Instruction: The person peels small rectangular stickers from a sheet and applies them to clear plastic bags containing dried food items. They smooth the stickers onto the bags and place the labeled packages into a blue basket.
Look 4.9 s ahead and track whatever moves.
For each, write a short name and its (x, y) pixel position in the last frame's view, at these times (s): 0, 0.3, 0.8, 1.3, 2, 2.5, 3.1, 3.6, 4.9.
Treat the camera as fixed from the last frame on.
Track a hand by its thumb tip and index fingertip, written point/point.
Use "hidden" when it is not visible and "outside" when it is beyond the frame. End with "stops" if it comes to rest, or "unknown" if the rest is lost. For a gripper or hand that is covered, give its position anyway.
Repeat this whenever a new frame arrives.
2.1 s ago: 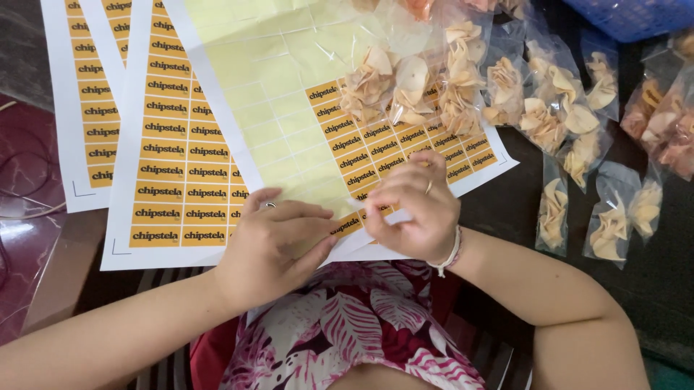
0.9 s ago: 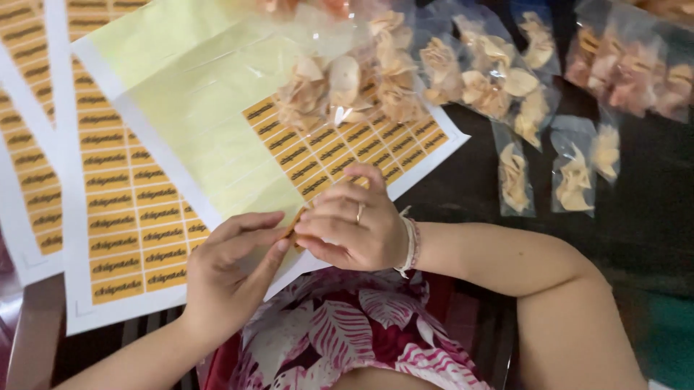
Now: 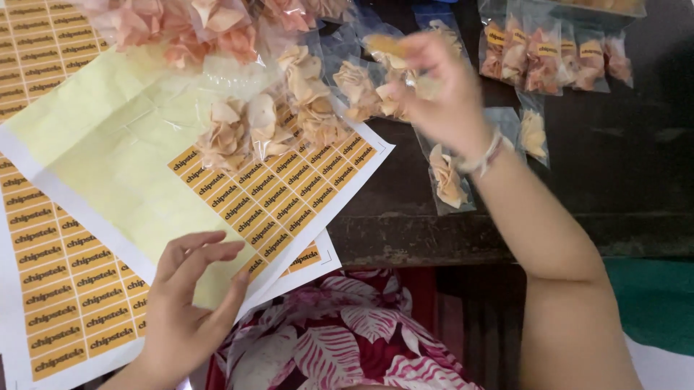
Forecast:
yellow chipstela sticker: (386, 46) (443, 10) outside (433, 61) (429, 64) (392, 127) (385, 137) (384, 135) (381, 130)
clear bag of pale chips: (397, 67) (397, 67) (402, 60) (377, 106) (374, 125) (377, 135) stops
left hand: (241, 273)/(241, 248) (308, 239)/(307, 213) (377, 137)/(361, 104) (388, 129)/(384, 107) (378, 134)/(377, 119) (382, 141)/(385, 119) (383, 149)/(385, 125) (383, 150)/(384, 128) (380, 132)/(388, 127)
right hand: (386, 82)/(395, 48) (420, 74)/(452, 16) (427, 78)/(486, 18) (396, 138)/(448, 68) (396, 123)/(434, 65) (399, 127)/(401, 124) (392, 136)/(394, 136) (390, 134)/(393, 135) (386, 134)/(402, 136)

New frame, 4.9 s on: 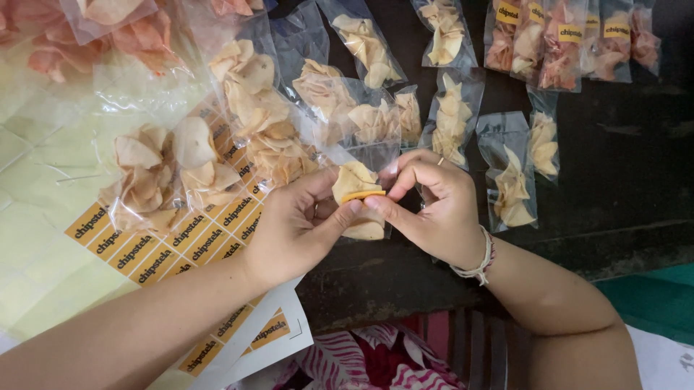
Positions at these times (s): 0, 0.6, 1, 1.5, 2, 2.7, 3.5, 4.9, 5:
left hand: (360, 205)/(372, 190) (357, 200)/(366, 191) (352, 201)/(366, 188) (360, 203)/(313, 221) (351, 197)/(330, 219) (368, 214)/(367, 198) (364, 215)/(357, 210) (349, 199)/(304, 214) (347, 200)/(305, 213)
right hand: (369, 202)/(390, 202) (379, 192)/(393, 153) (383, 192)/(393, 151) (377, 200)/(393, 154) (382, 196)/(394, 149) (384, 199)/(397, 136) (384, 206)/(400, 130) (385, 199)/(406, 126) (387, 199)/(408, 126)

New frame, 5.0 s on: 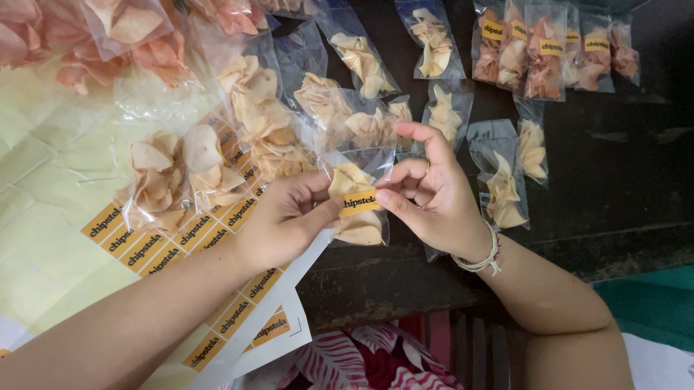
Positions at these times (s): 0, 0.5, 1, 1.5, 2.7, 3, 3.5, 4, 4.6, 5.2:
yellow chipstela sticker: (359, 202) (357, 202) (357, 199) (358, 195) outside outside outside outside hidden hidden
clear bag of pale chips: (356, 195) (355, 195) (355, 194) (357, 189) outside outside outside outside hidden hidden
partly used sticker sheet with pale yellow backing: (114, 224) (114, 224) (114, 224) (114, 224) (114, 224) (114, 224) (114, 224) (114, 224) (114, 224) (124, 247)
left hand: (342, 199)/(303, 210) (359, 213)/(360, 209) (355, 208)/(369, 196) (350, 206)/(372, 195) (334, 222)/(347, 187) (332, 226)/(346, 182) (331, 225)/(345, 178) (332, 224)/(345, 179) (335, 246)/(349, 241) outside/(138, 369)
right hand: (378, 196)/(397, 130) (368, 213)/(393, 128) (373, 206)/(396, 127) (375, 198)/(390, 127) outside outside outside outside (317, 201)/(302, 163) (224, 319)/(199, 294)

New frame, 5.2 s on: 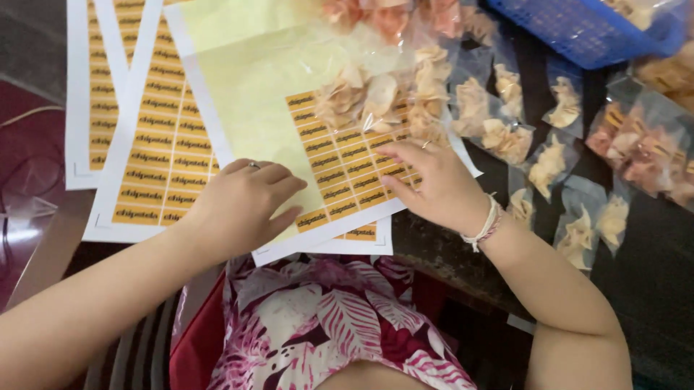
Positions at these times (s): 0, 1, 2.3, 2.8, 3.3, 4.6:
yellow chipstela sticker: (311, 221) (311, 221) (311, 221) (308, 218) (309, 217) (326, 207)
partly used sticker sheet with pale yellow backing: (309, 119) (291, 116) stops
left hand: (296, 214)/(297, 190) (282, 252)/(293, 206) (286, 226)/(286, 212) (287, 225)/(287, 214) (287, 232)/(288, 214) (292, 239)/(291, 208)
right hand: (381, 179)/(376, 154) (290, 232)/(295, 206) (284, 225)/(290, 216) (283, 218)/(286, 217) (290, 214)/(292, 219) (319, 195)/(321, 205)

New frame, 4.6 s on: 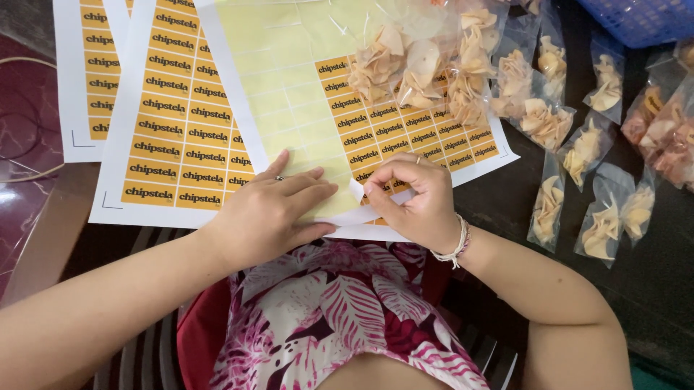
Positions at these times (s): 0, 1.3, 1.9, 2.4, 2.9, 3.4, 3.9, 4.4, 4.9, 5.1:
yellow chipstela sticker: (357, 190) (352, 202) (362, 196) (377, 209) (466, 164) (566, 127) (577, 122) (577, 123) (613, 103) (629, 103)
clear bag of pale chips: (476, 38) (476, 38) (476, 38) (476, 38) (476, 38) (476, 38) (474, 36) (484, 46) (504, 73) (523, 86)
partly used sticker sheet with pale yellow backing: (340, 89) (339, 83) (332, 80) (323, 75) stops
left hand: (332, 227)/(332, 194) (351, 234)/(346, 212) (349, 215)/(354, 213) (361, 223)/(367, 213) (413, 183)/(427, 151) (497, 111)/(497, 56) (507, 71)/(489, 13) (514, 79)/(503, 20) (514, 115)/(508, 90) (541, 129)/(530, 120)
right hand: (368, 182)/(369, 192) (353, 222)/(357, 223) (362, 220)/(364, 219) (403, 203)/(398, 199) (484, 163)/(480, 162) (572, 136)/(581, 132) (582, 137)/(591, 130) (591, 132)/(587, 127) (610, 123)/(622, 108) (623, 123)/(632, 109)

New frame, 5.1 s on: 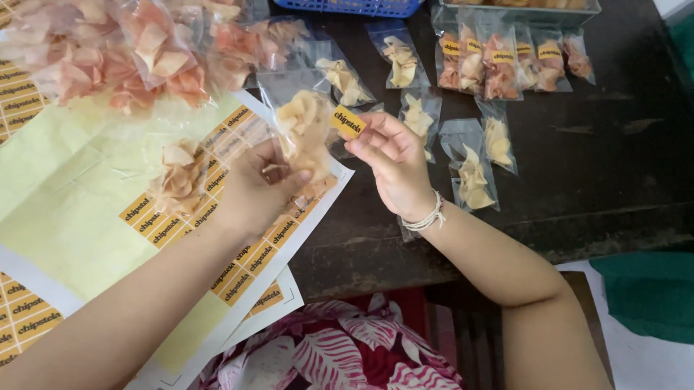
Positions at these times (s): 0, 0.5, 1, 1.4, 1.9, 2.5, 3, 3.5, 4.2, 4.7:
yellow chipstela sticker: (347, 122) (373, 97) (365, 102) (367, 100) (359, 104) (325, 161) (324, 161) (324, 160) (326, 155) (325, 154)
clear bag of pale chips: (304, 130) (328, 134) (332, 152) (335, 155) (328, 164) (331, 167) (329, 167) (329, 167) (331, 164) (333, 163)
left hand: (311, 173)/(297, 173) (350, 176)/(337, 165) (345, 185)/(341, 156) (336, 191)/(332, 163) (321, 168)/(320, 172) (329, 175)/(326, 170) (329, 172)/(326, 167) (321, 165)/(320, 172) (324, 173)/(319, 173) (325, 172)/(322, 165)
right hand: (350, 143)/(356, 124) (356, 139)/(382, 101) (346, 134)/(374, 99) (349, 138)/(375, 98) (353, 127)/(366, 105) (334, 155)/(337, 155) (333, 155)/(339, 156) (332, 155)/(337, 157) (334, 150)/(339, 156) (333, 147)/(341, 150)

